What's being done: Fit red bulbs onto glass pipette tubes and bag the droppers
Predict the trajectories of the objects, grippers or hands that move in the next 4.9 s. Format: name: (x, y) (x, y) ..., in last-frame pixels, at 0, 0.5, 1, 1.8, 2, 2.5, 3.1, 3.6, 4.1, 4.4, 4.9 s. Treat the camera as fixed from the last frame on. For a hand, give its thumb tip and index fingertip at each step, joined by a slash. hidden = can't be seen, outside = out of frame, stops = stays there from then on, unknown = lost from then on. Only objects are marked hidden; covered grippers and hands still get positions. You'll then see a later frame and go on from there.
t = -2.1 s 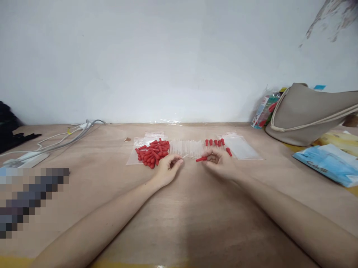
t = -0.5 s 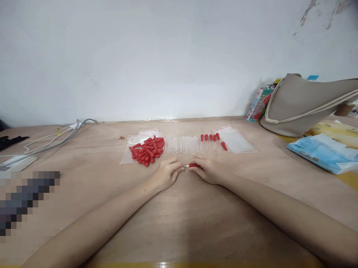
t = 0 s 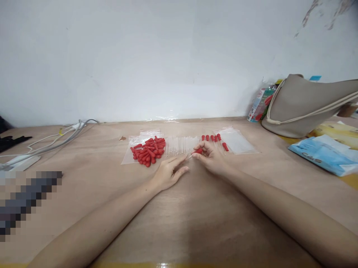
red rubber bulb: (199, 151) (220, 131) (220, 133) (219, 137) stops
glass pipette tube: (188, 157) (217, 140) (218, 142) (222, 146) stops
red rubber bulb: (225, 147) (225, 147) (225, 147) (225, 147) (225, 147) (226, 147) (206, 139) (194, 155) (193, 156) (194, 158) (194, 161)
glass pipette tube: hidden hidden hidden (199, 155) (183, 167) (176, 151) (181, 156) (181, 157) (182, 156) (184, 158) (184, 161)
left hand: (186, 167)/(189, 156) (186, 169)/(190, 162) (186, 169)/(189, 167) (181, 160)/(186, 157) (179, 156)/(182, 159) (173, 154)/(178, 153) (178, 159)/(182, 157) (178, 160)/(183, 157) (177, 160)/(183, 156) (179, 161)/(185, 157) (177, 164)/(188, 159)
right hand: (194, 154)/(194, 148) (216, 131)/(218, 130) (218, 145)/(217, 146) (195, 147)/(202, 153) (178, 161)/(186, 167) (224, 144)/(229, 146) (204, 140)/(202, 135) (191, 159)/(193, 156) (191, 160)/(189, 158) (190, 161)/(189, 160) (191, 163)/(189, 164)

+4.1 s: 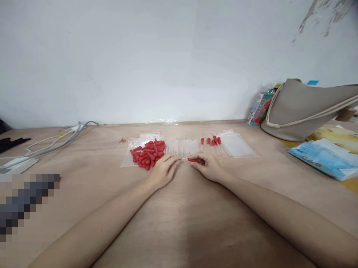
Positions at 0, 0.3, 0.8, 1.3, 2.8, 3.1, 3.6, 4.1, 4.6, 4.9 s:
red rubber bulb: (193, 159) (194, 161) (195, 164) (194, 168) (220, 133) hidden hidden hidden hidden hidden
glass pipette tube: (182, 159) (184, 161) (184, 164) (183, 168) (218, 145) hidden hidden hidden hidden hidden
glass pipette tube: hidden hidden hidden hidden hidden hidden hidden (196, 152) (196, 157) (194, 159)
left hand: (177, 163)/(183, 159) (179, 164)/(185, 160) (177, 167)/(188, 162) (181, 169)/(188, 163) (184, 170)/(188, 162) (184, 170)/(188, 165) (185, 170)/(189, 168) (168, 155)/(166, 151) (162, 150)/(163, 151) (161, 148)/(161, 149)
right hand: (191, 163)/(189, 161) (190, 164)/(189, 163) (191, 166)/(189, 168) (190, 171)/(186, 171) (214, 134)/(217, 133) (212, 147)/(214, 148) (209, 144)/(212, 148) (201, 153)/(199, 152) (203, 163)/(197, 160) (203, 163)/(200, 165)

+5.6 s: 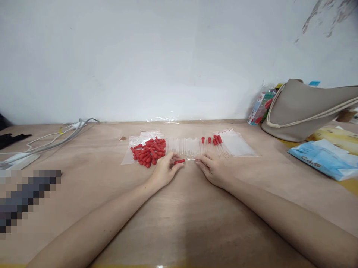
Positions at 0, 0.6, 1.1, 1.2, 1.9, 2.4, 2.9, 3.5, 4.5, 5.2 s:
red rubber bulb: (180, 162) (180, 162) (182, 166) (182, 166) (182, 170) (182, 165) (214, 136) hidden hidden hidden
glass pipette tube: (192, 159) (192, 162) (191, 165) (191, 166) (192, 170) (190, 166) (218, 146) hidden hidden hidden
glass pipette tube: hidden hidden hidden hidden hidden hidden hidden hidden (209, 135) (193, 159)
left hand: (183, 164)/(180, 159) (183, 164)/(186, 163) (184, 167)/(186, 167) (184, 168)/(187, 168) (187, 172)/(187, 172) (184, 167)/(187, 162) (183, 168)/(185, 157) (183, 168)/(186, 162) (160, 147)/(160, 150) (181, 164)/(180, 163)
right hand: (199, 162)/(194, 161) (196, 165)/(192, 164) (197, 167)/(192, 166) (197, 167)/(192, 167) (195, 170)/(196, 173) (194, 168)/(195, 171) (215, 140)/(219, 146) (207, 141)/(210, 145) (209, 137)/(211, 140) (200, 164)/(198, 164)

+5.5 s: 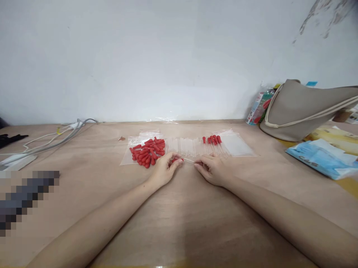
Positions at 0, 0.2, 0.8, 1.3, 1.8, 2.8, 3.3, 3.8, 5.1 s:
red rubber bulb: (178, 159) (179, 159) (181, 168) (181, 169) (182, 167) (206, 138) hidden hidden hidden
glass pipette tube: (190, 161) (189, 161) (192, 167) (191, 168) (190, 169) (210, 147) hidden hidden hidden
glass pipette tube: hidden hidden hidden hidden hidden hidden hidden (200, 152) (194, 160)
left hand: (182, 160)/(181, 158) (183, 162)/(183, 160) (186, 170)/(187, 171) (186, 171)/(188, 171) (184, 169)/(186, 165) (182, 168)/(184, 168) (182, 168)/(183, 167) (157, 156)/(159, 158) (166, 157)/(170, 152)
right hand: (196, 166)/(195, 166) (195, 167)/(194, 167) (198, 166)/(194, 168) (195, 167)/(199, 173) (193, 170)/(195, 176) (208, 144)/(210, 150) (202, 141)/(207, 148) (205, 157)/(208, 158) (201, 163)/(204, 164)

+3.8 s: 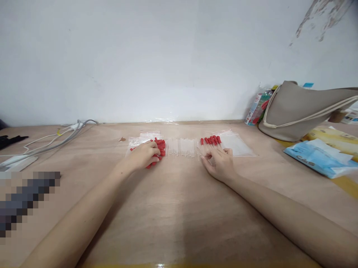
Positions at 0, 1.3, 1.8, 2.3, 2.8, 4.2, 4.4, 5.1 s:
red rubber bulb: hidden (168, 155) (174, 156) (180, 159) (180, 161) (183, 170) (185, 167) (208, 138)
glass pipette tube: (200, 152) (194, 160) (194, 159) (193, 159) (191, 163) (192, 170) (197, 167) hidden
left hand: (158, 157)/(160, 158) (166, 157)/(170, 152) (172, 157)/(176, 156) (180, 161)/(181, 161) (182, 162)/(185, 162) (187, 173)/(187, 171) (183, 171)/(182, 161) (166, 161)/(165, 161)
right hand: (205, 157)/(208, 158) (201, 163)/(204, 164) (200, 163)/(202, 163) (200, 163)/(199, 163) (198, 166)/(197, 167) (195, 171)/(199, 176) (198, 167)/(199, 170) (211, 143)/(215, 149)

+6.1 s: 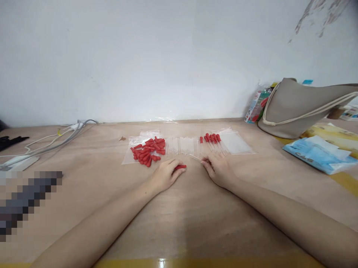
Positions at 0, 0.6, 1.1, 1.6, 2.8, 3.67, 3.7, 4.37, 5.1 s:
red rubber bulb: (181, 167) (180, 163) (180, 167) (180, 168) (181, 164) (200, 137) (203, 134) (203, 136) hidden
glass pipette tube: (196, 158) (191, 163) (191, 166) (190, 166) (189, 163) (209, 143) (211, 141) hidden hidden
left hand: (184, 169)/(184, 168) (182, 165)/(183, 165) (183, 168)/(185, 168) (184, 169)/(184, 168) (185, 168)/(186, 164) (182, 167)/(184, 156) (182, 167)/(185, 158) (182, 167)/(186, 163) (182, 167)/(186, 164)
right hand: (203, 161)/(202, 161) (200, 165)/(197, 165) (198, 167)/(195, 167) (196, 167)/(193, 167) (193, 165)/(187, 165) (209, 143)/(209, 148) (210, 142)/(211, 147) (204, 142)/(204, 145) (201, 146)/(202, 146)

